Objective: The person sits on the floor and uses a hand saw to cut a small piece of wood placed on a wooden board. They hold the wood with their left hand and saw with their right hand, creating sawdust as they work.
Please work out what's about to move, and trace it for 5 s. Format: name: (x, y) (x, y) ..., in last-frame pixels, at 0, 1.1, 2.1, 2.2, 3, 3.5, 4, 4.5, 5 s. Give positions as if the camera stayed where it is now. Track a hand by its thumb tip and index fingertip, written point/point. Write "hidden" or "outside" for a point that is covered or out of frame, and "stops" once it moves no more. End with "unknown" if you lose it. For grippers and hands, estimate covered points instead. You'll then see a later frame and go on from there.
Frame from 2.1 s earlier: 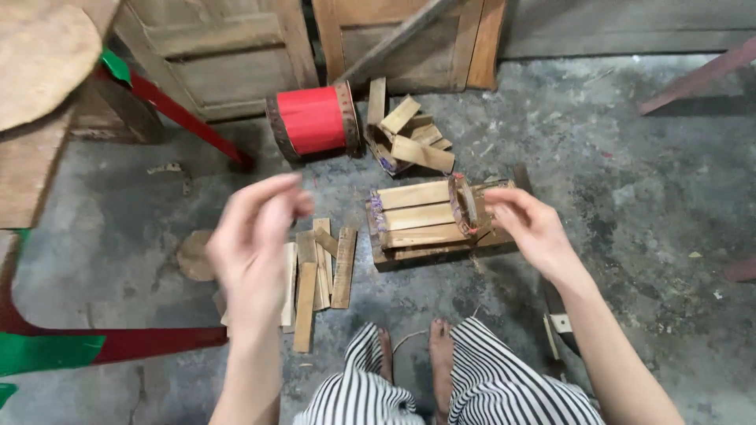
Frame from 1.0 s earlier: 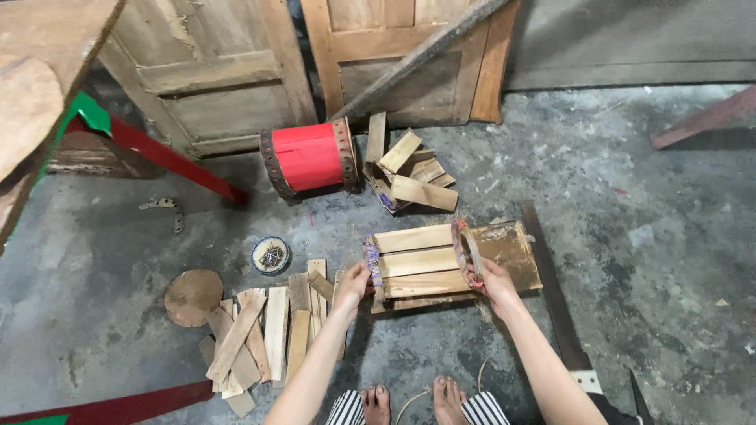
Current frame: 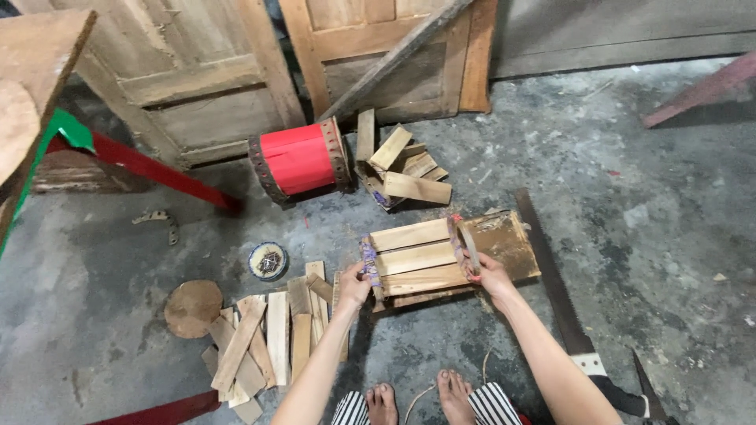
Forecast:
cylindrical wooden slat frame with hoops: (419, 257) (418, 254) (404, 257) (408, 256) (485, 250) (524, 199) (592, 209) stops
hammer with wooden handle: hidden hidden hidden hidden hidden hidden hidden outside (578, 415)
left hand: (366, 277)/(366, 260) (374, 259)/(362, 242) (357, 273)/(365, 261) (376, 274)/(368, 257) (406, 223)/(400, 217) (461, 205)/(452, 184) (443, 188)/(419, 185) (360, 222)/(354, 199) (330, 266)/(330, 240)
right hand: (467, 262)/(465, 253) (465, 254)/(466, 242) (457, 255)/(461, 238) (459, 253)/(462, 238) (505, 239)/(497, 233) (546, 198)/(541, 195) (564, 228)/(576, 217) outside (568, 415)/(587, 400)

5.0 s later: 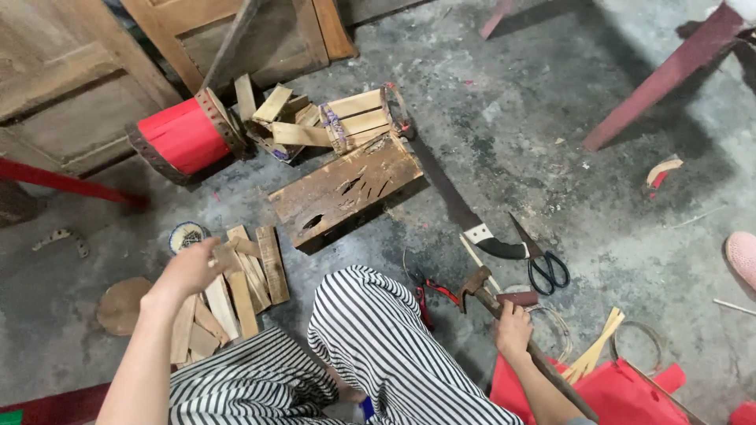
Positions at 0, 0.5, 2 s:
hammer with wooden handle: (503, 316) (482, 319) (478, 310)
right hand: (495, 319)/(506, 301) (509, 307)/(508, 283) (467, 319)/(486, 312)

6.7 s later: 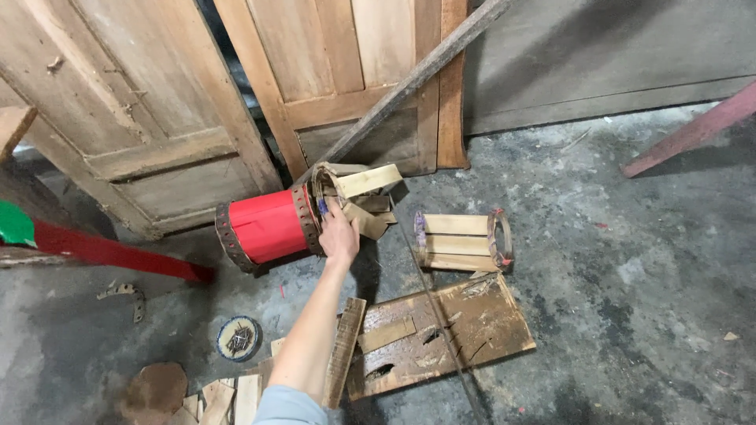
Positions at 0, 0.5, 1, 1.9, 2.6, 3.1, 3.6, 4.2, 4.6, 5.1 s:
hand saw with black and white handle: hidden hidden (465, 349) (448, 371) (443, 365) (442, 364) (437, 362) (438, 358) (438, 359) (432, 345)
rough-sawn wooden slat: (344, 351) (354, 318) (362, 319) (361, 332) (366, 329) (364, 335) stops
left hand: (357, 223)/(328, 200) (373, 291)/(347, 267) (376, 326)/(366, 296) (386, 328)/(388, 300) (393, 323)/(396, 296) (400, 327)/(402, 306) stops

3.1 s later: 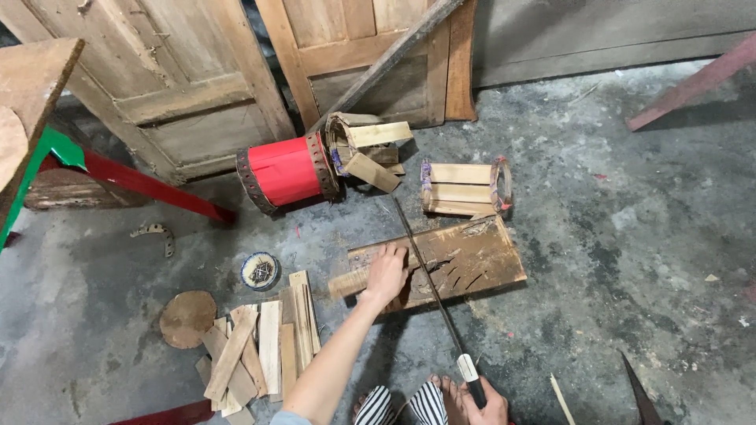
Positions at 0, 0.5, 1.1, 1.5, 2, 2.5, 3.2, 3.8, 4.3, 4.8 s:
cylindrical wooden slat frame with hoops: (464, 189) (464, 189) (464, 189) (464, 189) (464, 189) (464, 189) (464, 189) (491, 175) (487, 181) (487, 181)
hand saw with black and white handle: (441, 305) (436, 303) (437, 301) (437, 300) (431, 287) (439, 290) (460, 265) (498, 266) (453, 265) (445, 270)
rough-sawn wooden slat: (367, 276) (367, 280) (369, 277) (370, 279) (369, 279) (375, 273) (375, 274) (378, 273) (382, 266) (385, 264)
right hand: (463, 386)/(465, 385) (461, 382)/(462, 385) (458, 380)/(460, 375) (466, 381)/(467, 384) (455, 368)/(455, 369) (451, 369)/(454, 372) (474, 334)/(478, 342) (517, 338)/(527, 356) (461, 347)/(462, 349) (450, 349)/(452, 351)

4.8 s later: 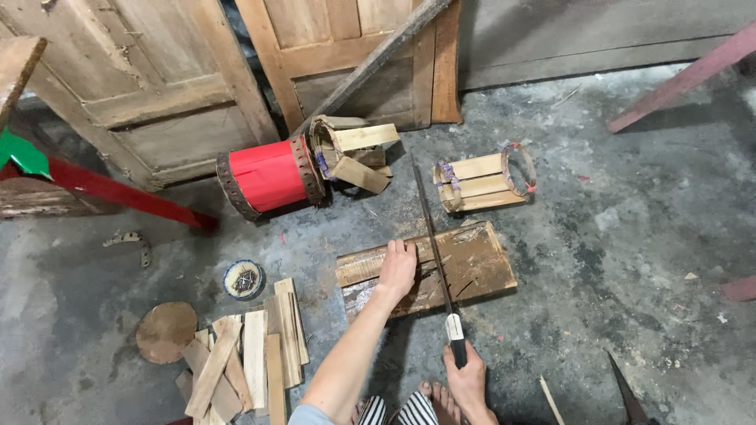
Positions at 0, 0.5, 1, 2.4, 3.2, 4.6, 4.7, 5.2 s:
hand saw with black and white handle: (441, 269) (434, 276) (434, 266) (436, 284) (438, 293) (443, 317) (441, 314) (444, 320)
right hand: (448, 348)/(449, 350) (442, 346)/(446, 357) (439, 334)/(441, 345) (448, 352)/(450, 362) (451, 361)/(453, 369) (450, 400)/(455, 403) (448, 390)/(452, 389) (454, 396)/(455, 396)

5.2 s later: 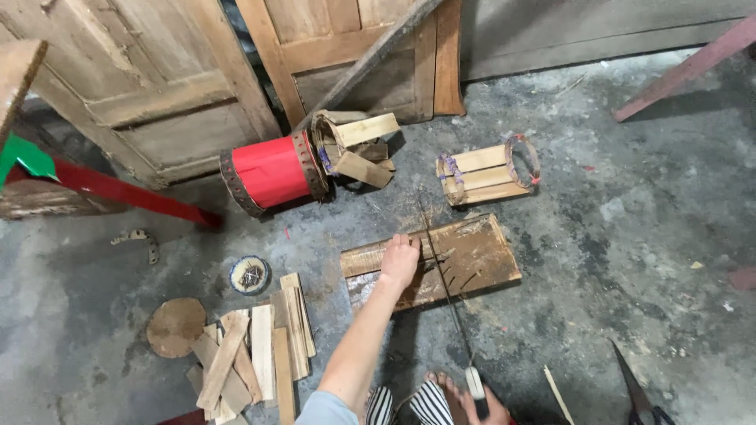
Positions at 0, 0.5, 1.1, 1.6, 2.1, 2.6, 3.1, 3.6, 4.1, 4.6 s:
hand saw with black and white handle: (452, 311) (456, 310) (449, 301) (453, 299) (454, 308) (454, 312) (454, 303) (447, 290) (445, 276) (437, 256)
right hand: (463, 385)/(465, 385) (464, 388)/(466, 389) (460, 378)/(462, 379) (471, 382)/(475, 382) (464, 385)/(467, 385) (467, 392)/(470, 395) (466, 381)/(469, 384) (459, 364)/(465, 362) (457, 350)/(459, 352) (450, 322)/(453, 333)

